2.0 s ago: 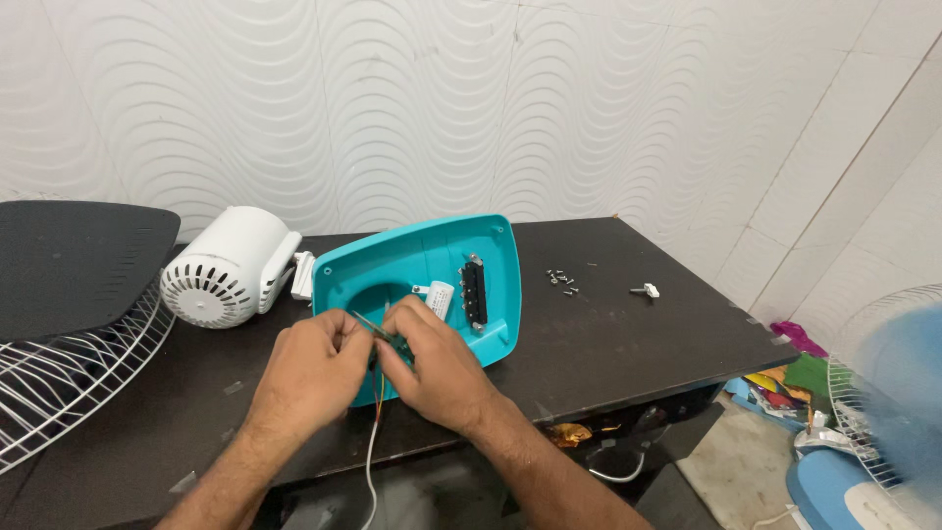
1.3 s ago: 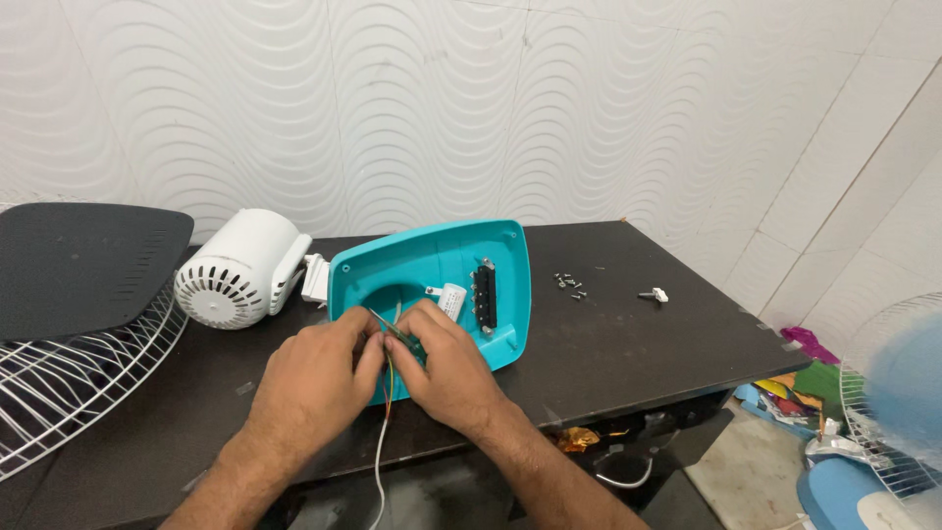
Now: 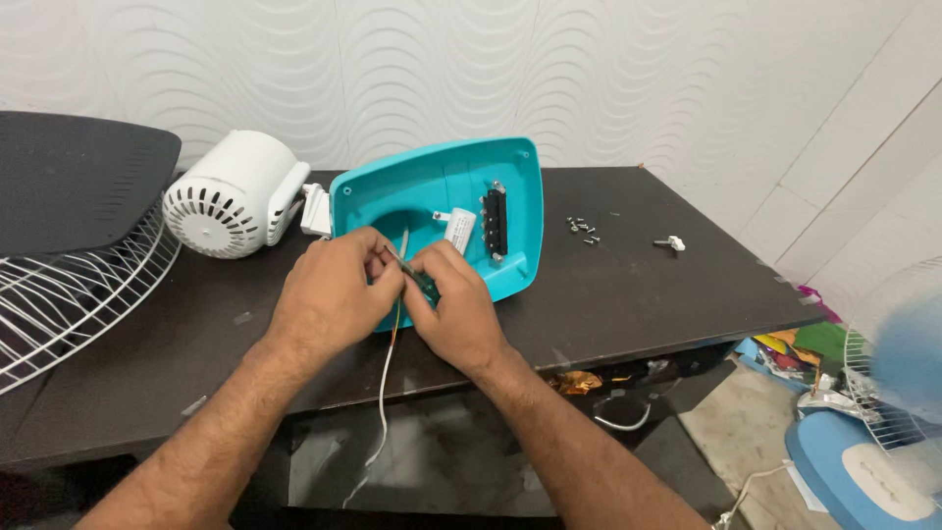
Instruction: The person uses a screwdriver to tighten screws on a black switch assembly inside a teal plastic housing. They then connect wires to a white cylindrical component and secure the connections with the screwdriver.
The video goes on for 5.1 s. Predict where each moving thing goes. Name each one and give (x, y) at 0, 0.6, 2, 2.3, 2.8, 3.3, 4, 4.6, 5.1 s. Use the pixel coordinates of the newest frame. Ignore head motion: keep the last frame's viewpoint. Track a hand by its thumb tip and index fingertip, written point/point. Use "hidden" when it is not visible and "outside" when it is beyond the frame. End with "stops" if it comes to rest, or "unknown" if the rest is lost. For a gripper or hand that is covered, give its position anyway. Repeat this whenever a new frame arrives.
teal plastic fan base housing: (442, 218) (442, 218) (457, 220) stops
green-handled screwdriver: (421, 283) (447, 266) (445, 255) (463, 253) (456, 257) (441, 269) (454, 263) (446, 263) (427, 283)
white power cord with colored wires: (384, 383) (392, 368) (388, 372) (388, 372) (387, 364) (356, 372) (363, 262) (350, 287) (327, 378)
left hand: (391, 272)/(383, 267) (367, 268)/(362, 243) (386, 292)/(378, 231) (377, 278)/(371, 239) (409, 357)/(374, 368) (420, 283)/(416, 288) (352, 263)/(345, 247) (378, 270)/(374, 256) (382, 270)/(384, 249)
right hand: (405, 282)/(412, 271) (425, 262)/(425, 258) (427, 259)/(432, 251) (449, 256)/(446, 253) (443, 259)/(440, 255) (429, 280)/(427, 239) (436, 253)/(433, 253) (429, 258)/(441, 246) (402, 277)/(412, 251)

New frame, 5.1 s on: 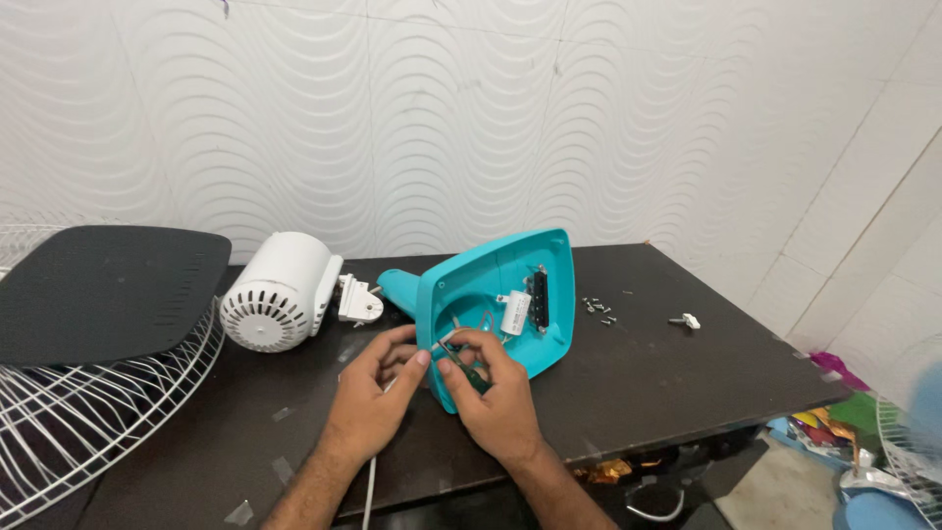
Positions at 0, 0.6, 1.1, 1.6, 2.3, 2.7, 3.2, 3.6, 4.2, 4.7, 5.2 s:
teal plastic fan base housing: (495, 308) (495, 306) (499, 301) (496, 295) (493, 280) (490, 282) (488, 283) (487, 288) stops
white power cord with colored wires: (371, 471) (376, 470) (378, 467) (380, 469) (396, 471) (392, 469) (388, 462) (390, 465) (407, 430) (413, 436) (392, 443)
left hand: (423, 358)/(422, 336) (422, 356)/(424, 332) (432, 362)/(435, 339) (433, 357)/(432, 338) (435, 339)/(434, 319) (431, 336)/(430, 315) (428, 340)/(427, 321) (434, 346)/(426, 315) (395, 321)/(403, 308) (441, 378)/(429, 381) (422, 344)/(418, 344)
right hand: (443, 366)/(452, 340) (431, 372)/(444, 336) (436, 373)/(442, 344) (436, 371)/(435, 348) (447, 364)/(447, 325) (445, 363)/(445, 321) (441, 363)/(437, 327) (441, 365)/(441, 324) (447, 364)/(448, 319) stops

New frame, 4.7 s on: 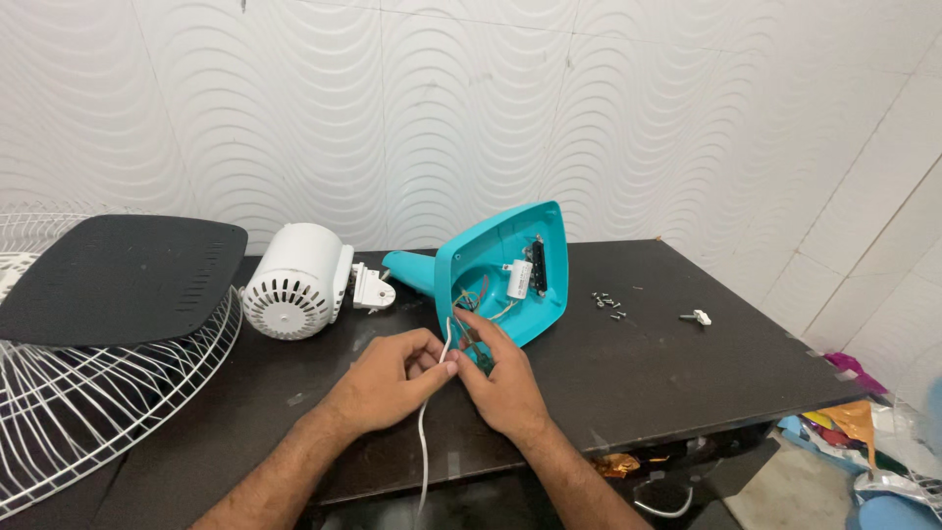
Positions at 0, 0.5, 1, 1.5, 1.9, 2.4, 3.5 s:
white power cord with colored wires: (422, 415) (403, 420) (406, 417) (422, 403) (422, 403) (422, 403) (411, 404)
left hand: (450, 366)/(438, 369) (431, 333)/(428, 334) (440, 342)/(429, 287) (426, 323)/(411, 283) (339, 301)/(291, 247) (399, 312)/(388, 280) (433, 327)/(427, 324)
right hand: (454, 354)/(457, 305) (455, 357)/(458, 307) (454, 356)/(453, 308) (457, 352)/(457, 309) (456, 351)/(456, 306) (457, 348)/(465, 308) (458, 350)/(462, 345)

